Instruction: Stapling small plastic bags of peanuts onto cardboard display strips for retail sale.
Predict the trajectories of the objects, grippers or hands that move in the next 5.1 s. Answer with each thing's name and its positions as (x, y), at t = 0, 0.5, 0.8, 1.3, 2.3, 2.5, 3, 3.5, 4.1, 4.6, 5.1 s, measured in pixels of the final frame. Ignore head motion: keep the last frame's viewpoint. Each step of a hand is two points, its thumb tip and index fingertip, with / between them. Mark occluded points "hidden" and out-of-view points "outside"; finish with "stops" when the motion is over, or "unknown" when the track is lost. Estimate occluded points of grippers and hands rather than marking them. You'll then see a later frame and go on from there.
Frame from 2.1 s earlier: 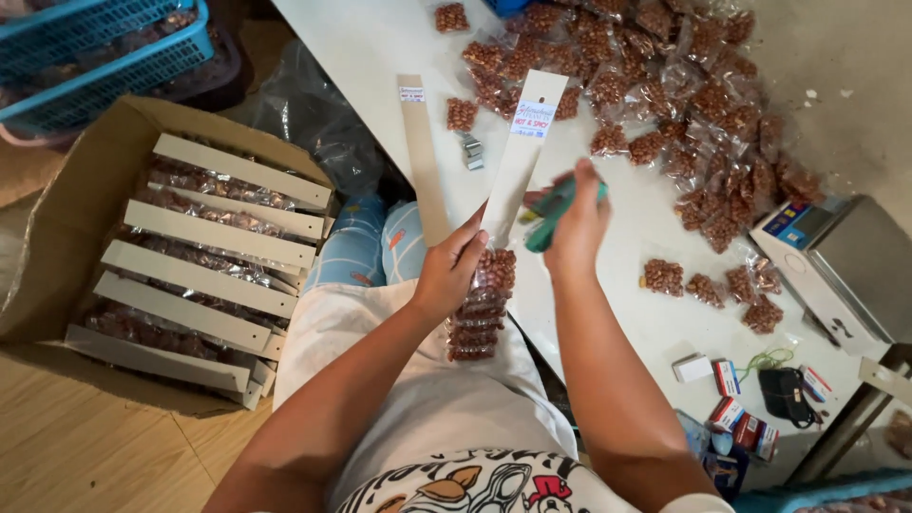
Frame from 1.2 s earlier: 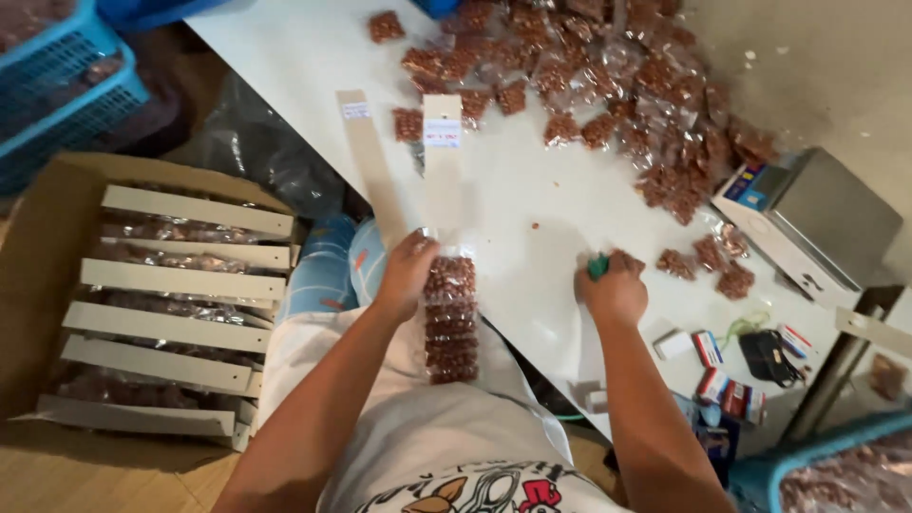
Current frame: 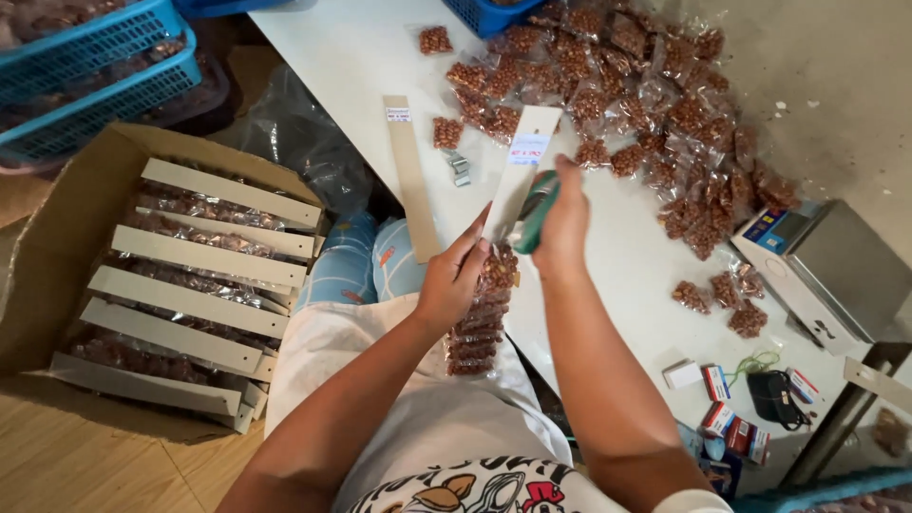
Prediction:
green stapler: (533, 212) (585, 251) (699, 299) (565, 231) (548, 223) (662, 245) (616, 275) (561, 209) (558, 204) (753, 284) (605, 231)
labelled cardboard strip with peanut bags: (500, 232) (452, 236) (438, 238) (495, 239) (502, 266) (463, 237) (468, 233) (501, 237) (508, 253) (445, 234) (483, 246)
small bag of peanuts: (497, 266) (469, 255) (460, 250) hidden hidden hidden hidden hidden hidden hidden hidden
small bag of peanuts: (691, 296) (691, 296) (683, 294) (503, 271) (519, 268) (486, 248) (486, 238) hidden hidden hidden hidden
small bag of peanuts: (725, 289) (725, 289) (725, 289) (725, 289) (725, 289) (725, 289) (561, 277) (498, 240) (522, 253) (499, 226) hidden
small bag of peanuts: (748, 279) (748, 279) (748, 279) (748, 279) (748, 279) (748, 279) (748, 279) (748, 279) (748, 279) (737, 274) (524, 252)
left hand: (484, 246)/(488, 219) (446, 231)/(459, 235) (442, 228)/(447, 232) (481, 224)/(488, 221) (505, 254)/(514, 221) (466, 220)/(464, 213) (475, 202)/(463, 189) (492, 206)/(492, 192) (519, 235)/(534, 199) (477, 190)/(470, 187) (509, 190)/(497, 170)
right hand: (559, 159)/(535, 183) (593, 229)/(597, 233) (679, 292)/(708, 300) (522, 245)/(534, 232) (579, 173)/(564, 195) (639, 244)/(653, 247) (590, 274)/(593, 263) (521, 204)/(532, 210) (610, 152)/(576, 174) (736, 274)/(734, 280) (559, 239)/(574, 224)

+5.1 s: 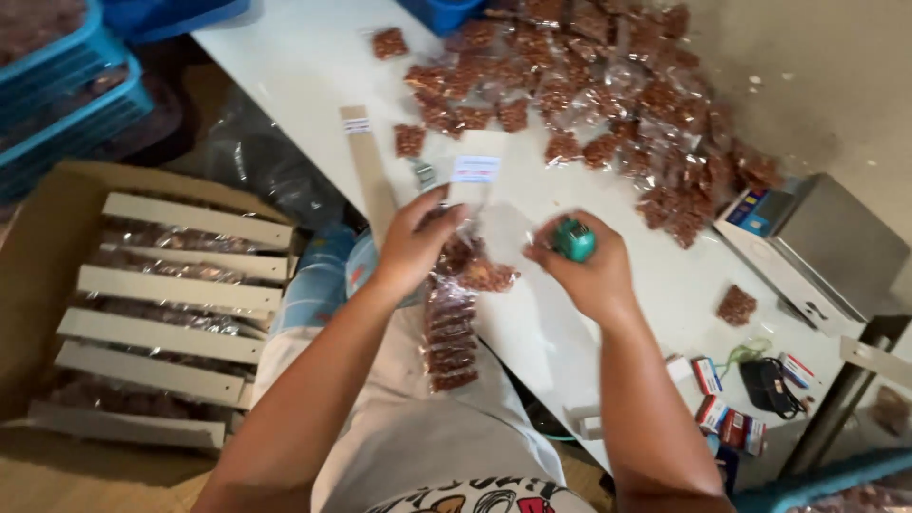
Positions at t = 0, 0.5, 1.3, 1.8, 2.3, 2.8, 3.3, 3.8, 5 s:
green stapler: (573, 239) (532, 197) (561, 191) (627, 235) (597, 273) (482, 141) (412, 78) (569, 171) (498, 24)
labelled cardboard strip with peanut bags: (459, 256) (472, 248) (472, 263) (120, 303) (149, 394) stops
small bag of peanuts: (486, 272) (460, 256) (444, 284) outside hidden hidden hidden hidden hidden
left hand: (470, 206)/(458, 183) (456, 209)/(463, 185) (467, 248)/(467, 221) outside (283, 377)/(290, 346) (402, 244)/(374, 250) (401, 254)/(376, 255) (400, 249)/(375, 251) (399, 258)/(373, 265)
right hand: (526, 252)/(540, 235) (479, 201)/(511, 192) (585, 138)/(570, 125) (644, 205)/(638, 220) (578, 282)/(599, 253) (457, 155)/(460, 141) (426, 88)/(411, 49) (566, 180)/(572, 162) (503, 35)/(493, 6)

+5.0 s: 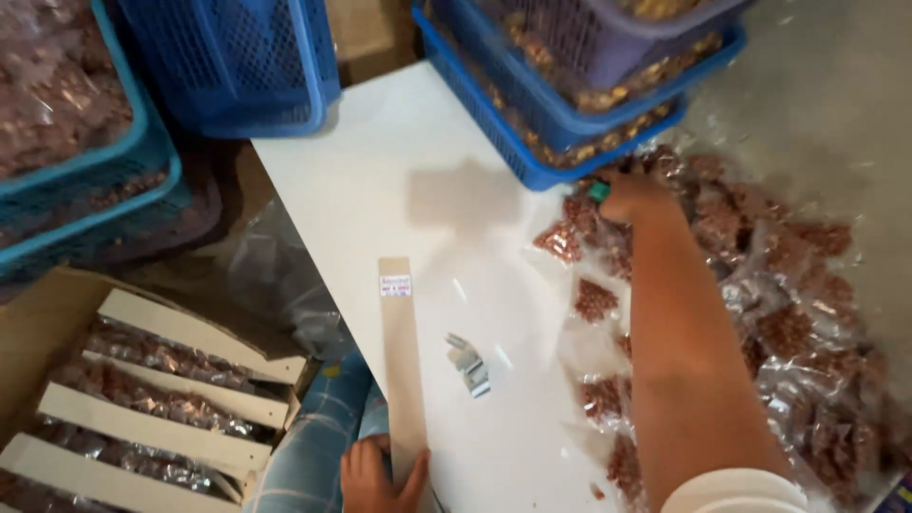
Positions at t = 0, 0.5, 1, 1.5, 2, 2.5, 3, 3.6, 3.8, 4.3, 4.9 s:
green stapler: (598, 190) (636, 349) (754, 504) outside outside outside outside outside outside outside outside
labelled cardboard strip: (403, 373) (408, 382) (381, 422) (419, 401) (492, 450) (492, 484) outside (470, 501) (504, 437) (585, 493) outside
pile of bagged peanuts: (734, 313) (751, 377) outside outside stops
left hand: (424, 451)/(391, 450) (419, 449)/(397, 445) (352, 502)/(366, 492) outside outside outside outside outside outside outside outside
right hand: (604, 207)/(596, 166) (657, 370)/(612, 320) outside/(738, 462) outside outside outside outside outside outside outside outside

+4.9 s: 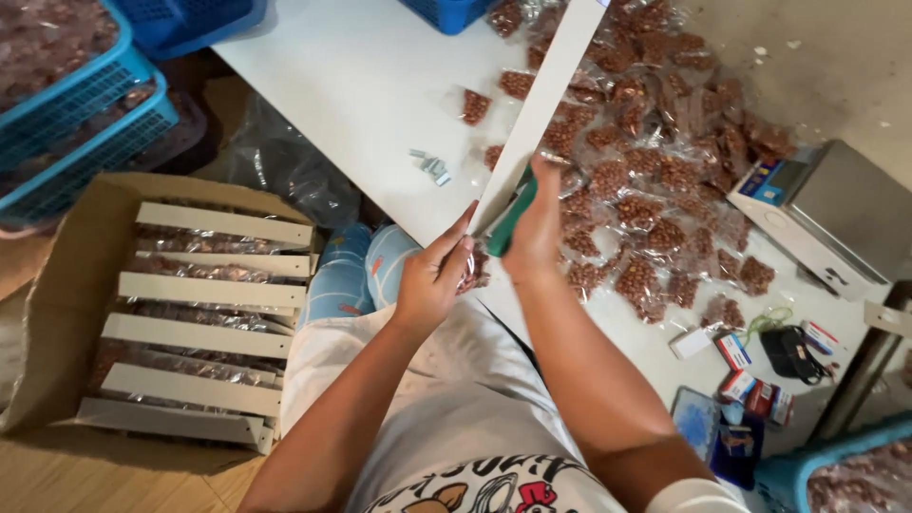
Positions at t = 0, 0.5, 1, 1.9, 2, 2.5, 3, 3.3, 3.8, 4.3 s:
green stapler: (512, 214) (562, 232) (534, 251) (511, 223) (518, 229) (559, 246) (499, 249) (524, 234) (496, 224) (591, 205)
labelled cardboard strip: (536, 117) (442, 171) (483, 140) (596, 148) (561, 137) (437, 203) (491, 154) (479, 145) (490, 133) (461, 194)
small bag of peanuts: (472, 268) (446, 306) hidden hidden hidden hidden hidden hidden hidden hidden
small bag of peanuts: hidden (540, 251) (472, 294) (484, 282) (486, 286) (453, 295) hidden hidden hidden hidden
small bag of peanuts: hidden hidden hidden hidden hidden (536, 257) (477, 285) (484, 281) (482, 279) (469, 294)
left hand: (466, 244)/(474, 211) (435, 270)/(438, 275) (459, 251)/(462, 251) (475, 259)/(481, 224) (476, 267)/(484, 236) (438, 263)/(435, 269) (458, 255)/(469, 252) (465, 256)/(466, 234) (462, 262)/(461, 225) (452, 270)/(456, 262)
right hand: (534, 142)/(509, 171) (544, 253)/(571, 228) (504, 267)/(512, 264) (547, 173)/(513, 203) (555, 181)/(514, 209) (547, 261)/(555, 240) (475, 255)/(479, 232) (479, 253)/(505, 236) (499, 144)/(495, 161) (582, 228)/(597, 221)

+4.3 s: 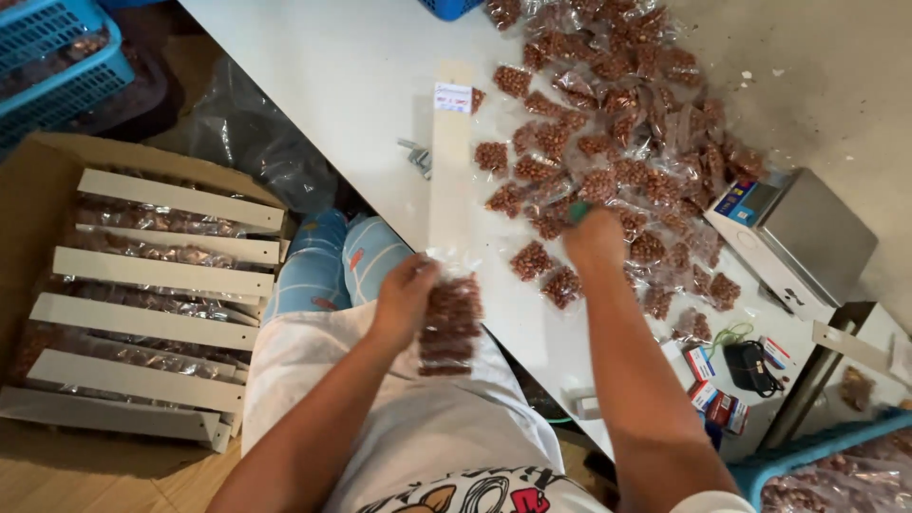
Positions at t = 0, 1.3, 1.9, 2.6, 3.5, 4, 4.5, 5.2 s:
green stapler: (577, 212) (510, 264) (497, 294) (534, 292) (511, 247) (482, 244) (537, 212) (482, 239)
labelled cardboard strip: (452, 192) (463, 185) (442, 225) (453, 192) (480, 183) (499, 191) (420, 227) (458, 200)
small bag of peanuts: (553, 221) (461, 272) (460, 281) (485, 328) (462, 296) (464, 299) (439, 294) hidden
small bag of peanuts: hidden hidden hidden hidden hidden hidden (511, 202) (462, 278)
left hand: (437, 270)/(441, 262) (449, 263)/(453, 263) (444, 262)/(447, 267) (448, 263)/(437, 248) (448, 270)/(450, 247) (454, 284)/(452, 242) (428, 245)/(414, 254) (444, 246)/(456, 241)
right hand: (566, 235)/(581, 229) (473, 291)/(486, 258) (482, 303)/(487, 282) (502, 317)/(505, 301) (467, 256)/(486, 245) (506, 181)/(492, 188) (521, 241)/(547, 201) (462, 251)/(465, 230)

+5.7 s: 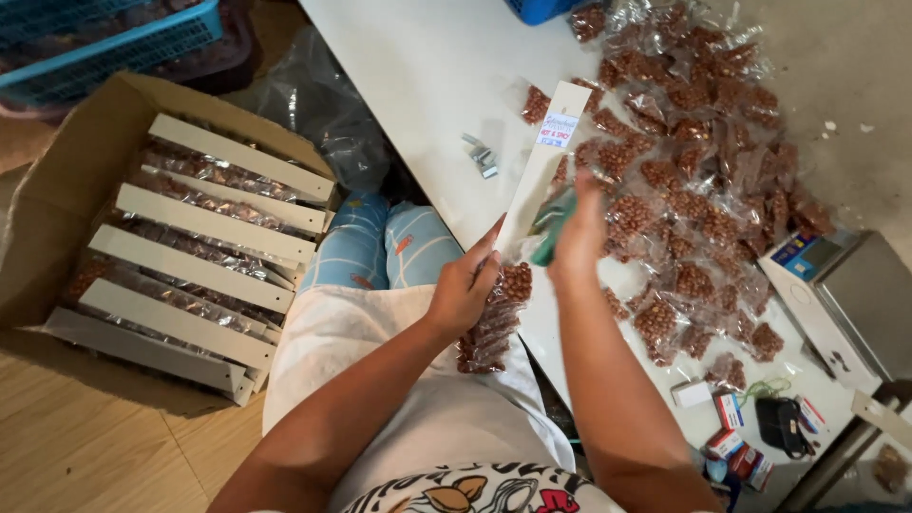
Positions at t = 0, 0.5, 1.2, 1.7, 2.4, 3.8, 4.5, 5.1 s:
green stapler: (553, 225) (547, 232) (557, 298) (552, 248) (532, 224) (566, 221) (572, 217) (515, 393)
labelled cardboard strip: (526, 202) (464, 224) (461, 224) (501, 217) (517, 227) (515, 215) (535, 235) (465, 229)
small bag of peanuts: (510, 281) (476, 270) hidden hidden hidden hidden hidden hidden
small bag of peanuts: hidden hidden (567, 274) (490, 273) (501, 280) hidden hidden hidden
small bag of peanuts: hidden hidden hidden hidden hidden (504, 261) (523, 269) (469, 234)
left hand: (495, 260)/(504, 222) (454, 246)/(461, 243) (466, 237)/(456, 240) (466, 233)/(485, 240) (490, 246)/(499, 213) (501, 229)/(504, 224) (521, 251)/(529, 216) (470, 212)/(459, 205)
right hand: (590, 173)/(575, 188) (515, 240)/(546, 241) (544, 297)/(560, 284) (516, 255)/(524, 254) (572, 172)/(545, 195) (529, 226)/(540, 217) (622, 149)/(585, 173) (508, 411)/(485, 363)

